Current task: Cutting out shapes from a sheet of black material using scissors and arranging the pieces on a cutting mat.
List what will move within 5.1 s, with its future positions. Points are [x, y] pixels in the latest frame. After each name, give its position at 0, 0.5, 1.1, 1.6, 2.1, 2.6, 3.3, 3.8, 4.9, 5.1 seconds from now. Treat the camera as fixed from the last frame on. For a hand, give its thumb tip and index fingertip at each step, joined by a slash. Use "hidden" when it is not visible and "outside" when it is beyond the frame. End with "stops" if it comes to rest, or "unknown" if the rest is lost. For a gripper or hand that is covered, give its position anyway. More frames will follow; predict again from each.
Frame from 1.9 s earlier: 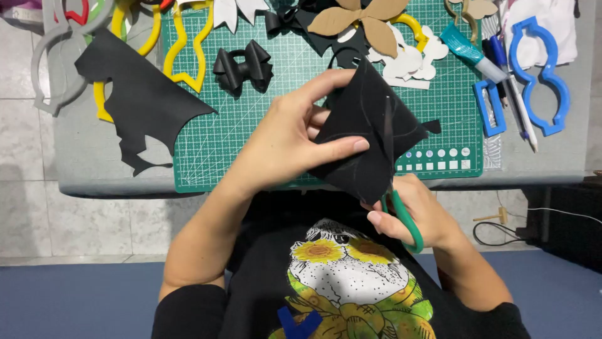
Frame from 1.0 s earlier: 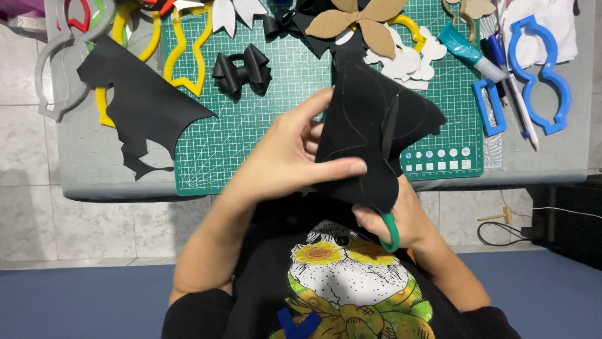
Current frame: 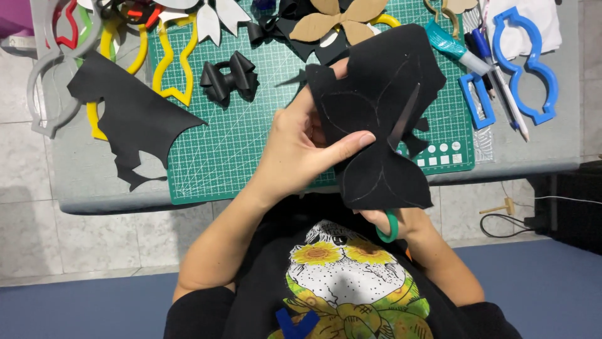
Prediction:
green-handled scissors: [393, 147] [389, 147] [400, 145] [403, 141] [398, 144] [399, 146] [394, 157] [398, 159] [404, 167] [404, 167]
black sheet with traced petal outlines: [378, 121] [379, 127] [386, 129] [385, 125] [375, 122] [376, 123] [375, 130] [372, 131] stops
left hand: [371, 137]/[353, 68] [376, 132]/[374, 85] [387, 132]/[369, 77] [383, 128]/[360, 80] [380, 133]/[358, 70] [379, 140]/[361, 78] [378, 139]/[366, 75] [376, 141]/[367, 75] [371, 154]/[359, 77] [372, 155]/[363, 75]
right hand: [357, 207]/[352, 180] [365, 204]/[361, 188] [362, 196]/[362, 195] [355, 192]/[348, 196] [358, 197]/[355, 208] [361, 198]/[362, 214] [364, 194]/[370, 211] [374, 199]/[379, 204] [382, 201]/[392, 198] [383, 200]/[391, 196]

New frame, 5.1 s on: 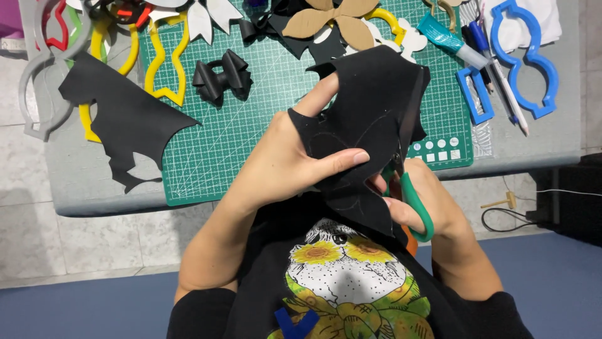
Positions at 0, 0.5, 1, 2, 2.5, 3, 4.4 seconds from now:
green-handled scissors: [400, 165] [400, 166] [400, 163] [403, 168] [369, 158] [366, 172] [364, 177]
black sheet with traced petal outlines: [363, 130] [365, 129] [359, 123] [354, 129] [344, 89] [312, 85] [315, 80]
left hand: [366, 153]/[355, 71] [369, 153]/[353, 76] [353, 145]/[343, 78] [339, 153]/[368, 69] [356, 160]/[341, 118] [338, 133]/[311, 130] [346, 140]/[339, 116]
right hand: [379, 199]/[387, 194] [374, 189]/[386, 200] [373, 193]/[384, 200] [387, 206]/[404, 212] [342, 189]/[355, 197] [342, 209]/[356, 210] [354, 225]/[353, 206]

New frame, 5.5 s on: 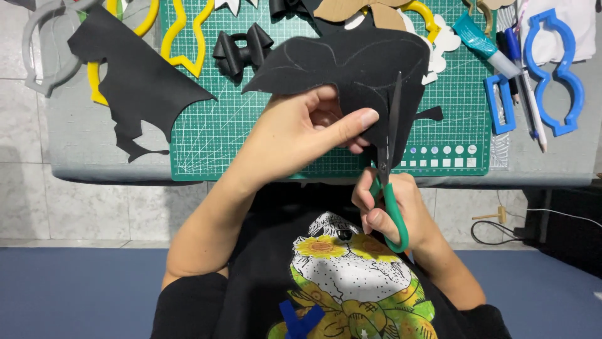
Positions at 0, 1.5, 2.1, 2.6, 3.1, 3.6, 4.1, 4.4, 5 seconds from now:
green-handled scissors: [385, 169] [384, 179] [381, 175] [388, 175] [393, 170] [395, 172] stops
black sheet with traced petal outlines: [356, 75] [343, 76] [338, 81] [343, 82] [351, 83] [356, 88] stops
left hand: [374, 117]/[345, 123] [361, 128]/[335, 125] [359, 136]/[335, 142] [363, 128]/[329, 142] [367, 136]/[345, 134] [368, 147]/[349, 135] [364, 152]/[337, 143] [365, 153]/[337, 148] [362, 154]/[327, 147]
right hand: [369, 214]/[370, 210] [386, 227]/[372, 223] [384, 221]/[369, 213] [382, 221]/[384, 218] [398, 219]/[391, 208] [402, 225]/[397, 208] [396, 227]/[410, 208] [396, 228]/[413, 208] [391, 224]/[414, 208]

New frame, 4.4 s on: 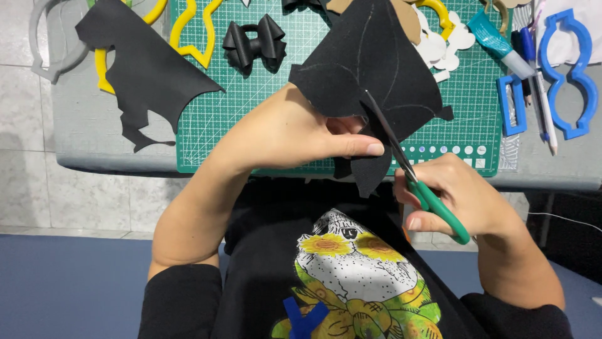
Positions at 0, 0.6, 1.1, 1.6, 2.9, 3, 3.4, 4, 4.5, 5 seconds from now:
green-handled scissors: [410, 174] [408, 174] [457, 150] [512, 94] [345, 191] [343, 188] [349, 183] [359, 188] [359, 192] [349, 190]
black sheet with traced petal outlines: [371, 87] [367, 86] [340, 73] [355, 154] [322, 166] [321, 163] [330, 160] [335, 165] [336, 166] [329, 172]
left hand: [377, 149]/[348, 143] [374, 150]/[338, 143] [358, 117]/[351, 109] [342, 156]/[350, 138] [333, 158]/[326, 134] [333, 158]/[326, 140] [339, 162]/[331, 143] [345, 163]/[338, 143] [349, 166]/[342, 143] [343, 164]/[339, 151]
right hand: [405, 226]/[422, 207] [400, 223]/[423, 207] [407, 211]/[403, 173] [441, 142]/[442, 134] [324, 232]/[331, 216] [322, 227]/[329, 212] [319, 221]/[325, 210] [351, 220]/[352, 213] [353, 216]/[353, 209] [325, 222]/[328, 211]

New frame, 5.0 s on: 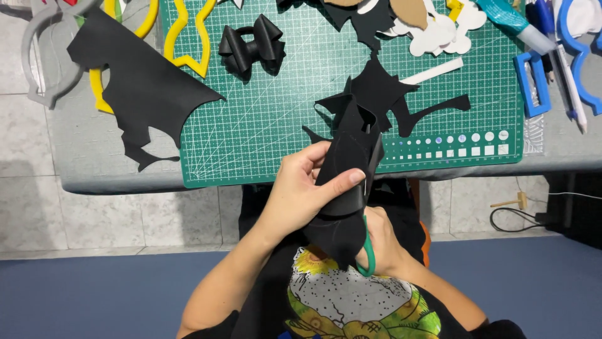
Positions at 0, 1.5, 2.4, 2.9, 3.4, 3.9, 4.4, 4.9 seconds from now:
green-handled scissors: [365, 200] [365, 197] [369, 198] [373, 200] [371, 195] [369, 195] [375, 195] [391, 188]
black sheet with traced petal outlines: [343, 184] [335, 191] [334, 196] [333, 197] [334, 198] [336, 198] [326, 191] [305, 199]
left hand: [357, 175]/[352, 160] [358, 175]/[353, 179] [350, 172]/[353, 173] [348, 166]/[351, 168] [348, 170]/[354, 173] [350, 167]/[355, 171] [341, 165]/[346, 168] [344, 167]/[348, 174]
right hand: [343, 238]/[345, 222] [359, 243]/[354, 233] [367, 251]/[362, 235] [367, 246]/[375, 236] [368, 248]/[368, 233] [353, 240]/[361, 238] [378, 255]/[376, 234] [401, 244]/[411, 219]

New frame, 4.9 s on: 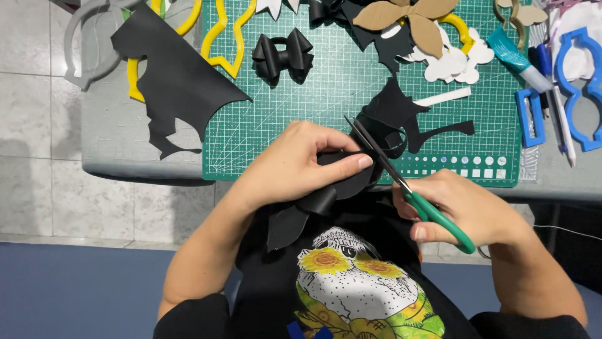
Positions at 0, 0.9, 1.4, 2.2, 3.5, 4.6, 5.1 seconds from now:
green-handled scissors: [404, 187] [472, 95] [468, 112] [489, 109] [416, 177] [421, 177] [426, 173]
black sheet with traced petal outlines: [327, 188] [356, 153] [365, 104] [385, 101] [404, 99] [411, 98] [417, 89]
left hand: [369, 160]/[368, 170] [348, 165]/[359, 113] [364, 136]/[355, 122] [385, 131]/[372, 123] [418, 137]/[402, 94] [424, 143]/[406, 92] [424, 148]/[405, 86]
right hand: [413, 236]/[419, 219] [409, 132]/[443, 133] [399, 132]/[426, 140] [412, 133]/[440, 143] [398, 221]/[399, 212] [408, 222]/[397, 213] [416, 221]/[398, 205]

